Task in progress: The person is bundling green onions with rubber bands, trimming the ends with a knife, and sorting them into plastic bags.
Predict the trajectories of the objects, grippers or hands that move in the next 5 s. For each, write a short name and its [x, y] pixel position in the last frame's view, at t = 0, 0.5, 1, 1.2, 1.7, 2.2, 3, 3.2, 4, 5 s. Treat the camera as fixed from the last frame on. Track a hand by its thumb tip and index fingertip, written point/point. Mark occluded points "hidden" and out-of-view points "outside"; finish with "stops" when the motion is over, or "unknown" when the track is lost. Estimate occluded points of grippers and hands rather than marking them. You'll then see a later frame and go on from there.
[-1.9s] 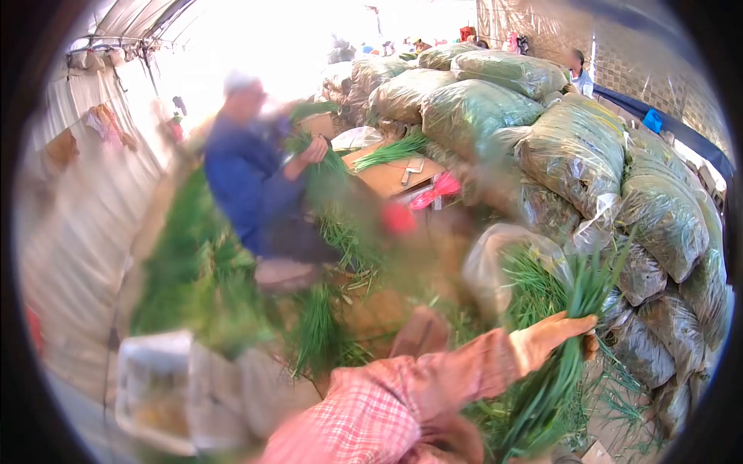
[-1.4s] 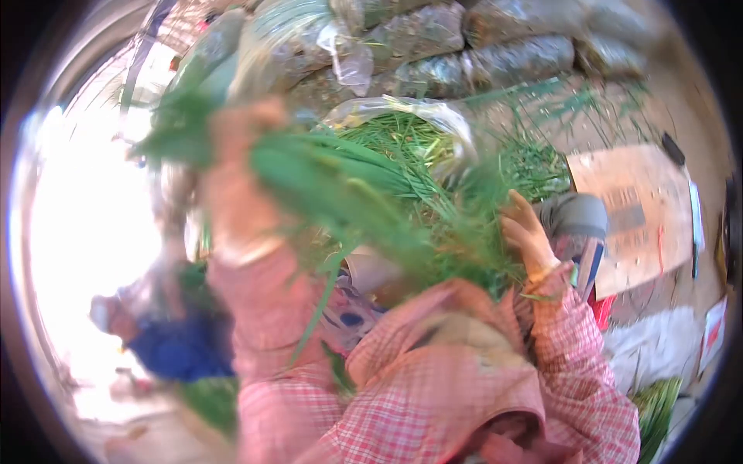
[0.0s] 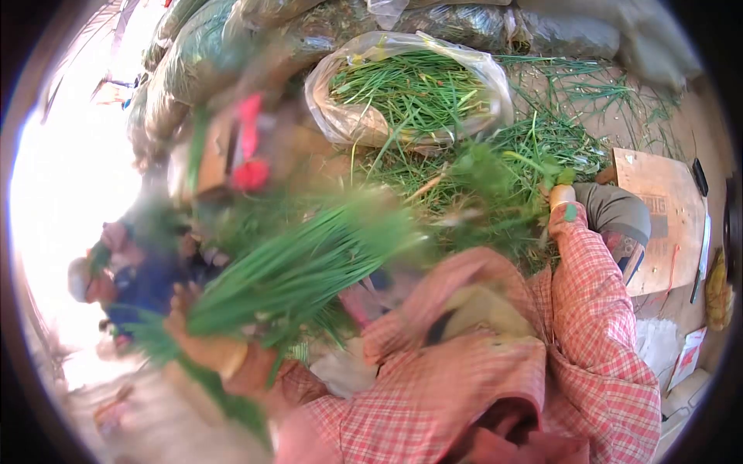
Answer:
bunch of green onions: [296, 269] [314, 277] [335, 270] [344, 270] [316, 282] [329, 285] [350, 281] [358, 281] [373, 277] [364, 272]
left hand: [171, 317]/[172, 300] [191, 333]/[197, 321] [224, 324]/[224, 320] [234, 326]/[237, 313] [211, 340]/[222, 331] [214, 338]/[234, 337] [236, 331]/[248, 331] [247, 336]/[258, 332] [272, 329]/[283, 315] [286, 338]/[293, 326]
right hand: [531, 192]/[544, 176] [422, 206]/[429, 210] [428, 238]/[422, 220] [505, 173]/[504, 173] [362, 240]/[381, 207] [476, 148]/[475, 147] [505, 97]/[496, 93] [536, 173]/[541, 152] [532, 173]/[530, 151] [396, 247]/[411, 240]

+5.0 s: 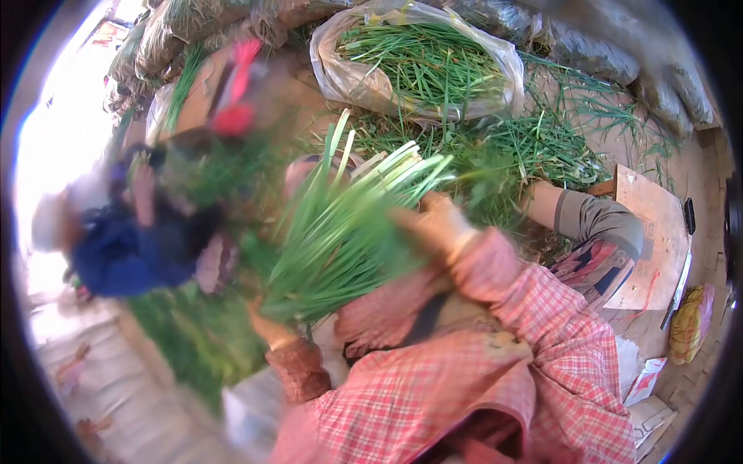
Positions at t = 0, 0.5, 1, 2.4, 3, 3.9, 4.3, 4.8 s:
bunch of green onions: [342, 238] [337, 243] [276, 260] [311, 201] [316, 198] [311, 190] [282, 204] [311, 195]
left hand: [250, 301]/[258, 289] [226, 297]/[237, 280] [181, 278]/[193, 280] [178, 244]/[182, 247] [210, 262]/[218, 255] [210, 256]/[221, 246] [183, 246]/[192, 245] [175, 229]/[186, 221]
right hand: [395, 212]/[408, 208] [583, 175]/[570, 164] [350, 244]/[318, 227] [563, 149]/[573, 130] [379, 212]/[363, 204] [337, 229]/[315, 213] [288, 262]/[279, 256] [402, 320]/[404, 312]

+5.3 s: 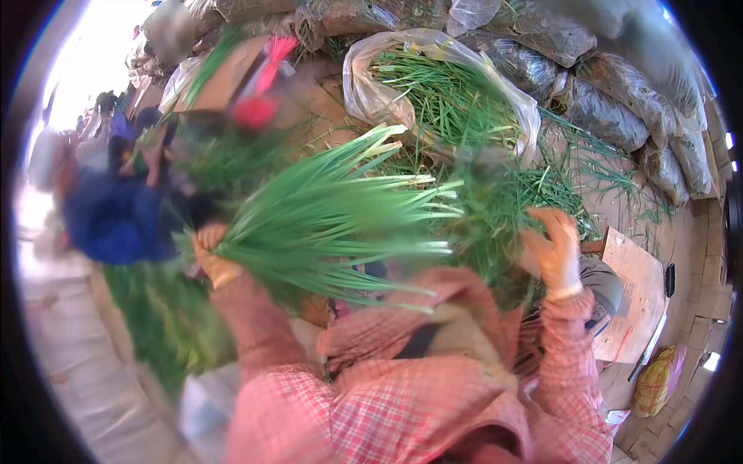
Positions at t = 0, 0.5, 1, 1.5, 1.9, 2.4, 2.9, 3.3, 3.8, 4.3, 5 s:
bunch of green onions: [331, 220] [327, 222] [325, 223] [343, 235] [351, 239] [345, 242] [360, 244] [356, 246] [355, 244] [344, 239] [338, 249]
left hand: [199, 230]/[202, 250] [195, 230]/[203, 249] [189, 227]/[200, 246] [202, 230]/[212, 248] [210, 237]/[218, 253] [210, 237]/[217, 257] [228, 244]/[230, 259] [228, 246]/[230, 260] [225, 242]/[227, 257] [213, 248]/[219, 266] [204, 245]/[212, 264]
right hand: [524, 233]/[535, 212] [539, 185]/[546, 192] [427, 213]/[434, 205] [463, 185]/[468, 181] [532, 189]/[535, 192] [430, 167]/[430, 179] [587, 193]/[589, 199] [452, 177]/[459, 177] [449, 200]/[452, 200] [577, 174]/[586, 168] [391, 166]/[394, 161]

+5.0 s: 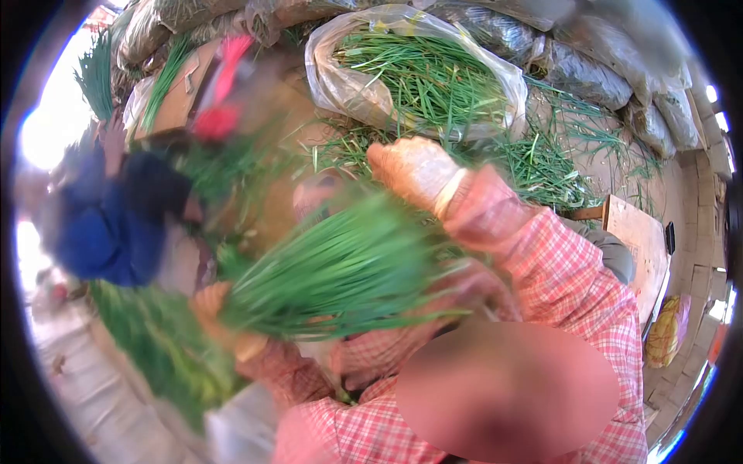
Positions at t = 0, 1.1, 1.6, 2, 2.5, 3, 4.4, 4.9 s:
bunch of green onions: [337, 269] [341, 251] [337, 247] [351, 258] [353, 262] [338, 261] [334, 257] [347, 255]
left hand: [191, 297]/[204, 315] [264, 304]/[269, 298] [260, 310]/[264, 303] [270, 312]/[277, 305] [265, 315]/[271, 306] [254, 315]/[260, 302] [278, 324]/[285, 316] [281, 323]/[288, 316]
right hand: [383, 168]/[386, 162] [579, 167]/[581, 163] [384, 381]/[392, 373] [623, 272]/[614, 256] [509, 298]/[504, 290] [486, 264]/[485, 256] [396, 237]/[394, 227] [514, 258]/[515, 250]

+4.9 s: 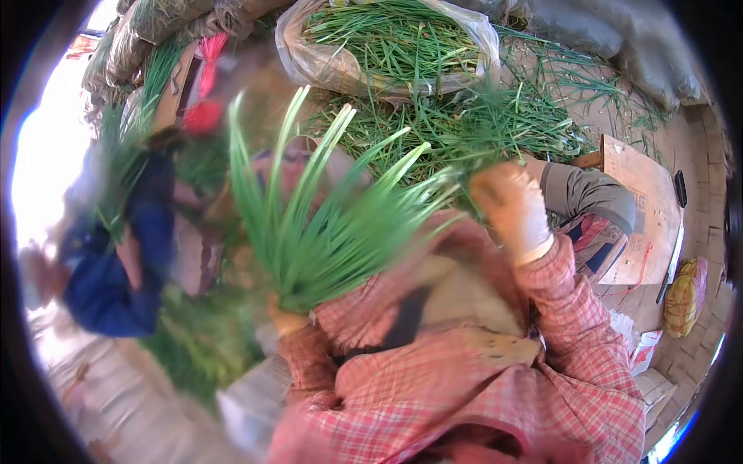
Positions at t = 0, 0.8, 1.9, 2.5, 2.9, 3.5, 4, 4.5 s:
bunch of green onions: [331, 220] [328, 221] [319, 223] [352, 214] [549, 119] [539, 177] [468, 214] [471, 224]
left hand: [271, 292]/[277, 286] [272, 289]/[279, 285] [246, 290]/[254, 287] unknown
right hand: [478, 196]/[478, 187] [512, 172]/[511, 163] [512, 165]/[509, 157] [469, 120]/[308, 148] [592, 178]/[521, 151] [544, 278]/[526, 223] [490, 278]/[506, 200] [533, 288]/[528, 275]

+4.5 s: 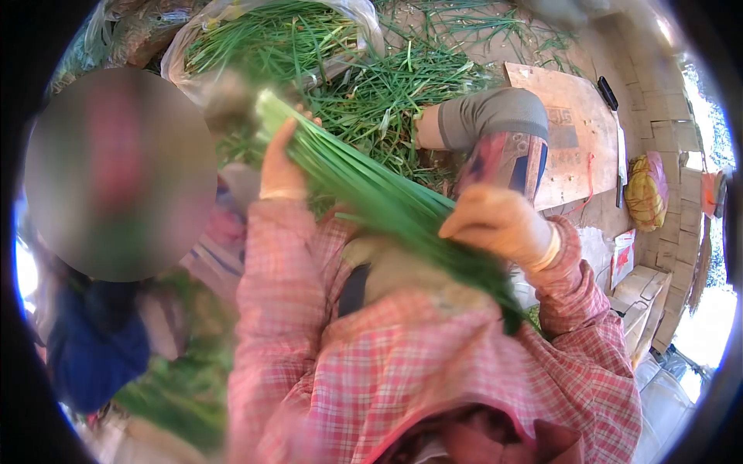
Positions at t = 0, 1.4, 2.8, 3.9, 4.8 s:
bunch of green onions: [383, 197] [358, 161] [354, 187] [318, 83] [354, 46]
left hand: [291, 121]/[299, 109] [277, 108]/[303, 75] [263, 139]/[271, 99] [398, 278]/[404, 269] [382, 211]/[377, 190]
right hand: [462, 240]/[451, 229] outside [389, 126]/[390, 120] [387, 131]/[301, 145] [433, 74]/[420, 42]

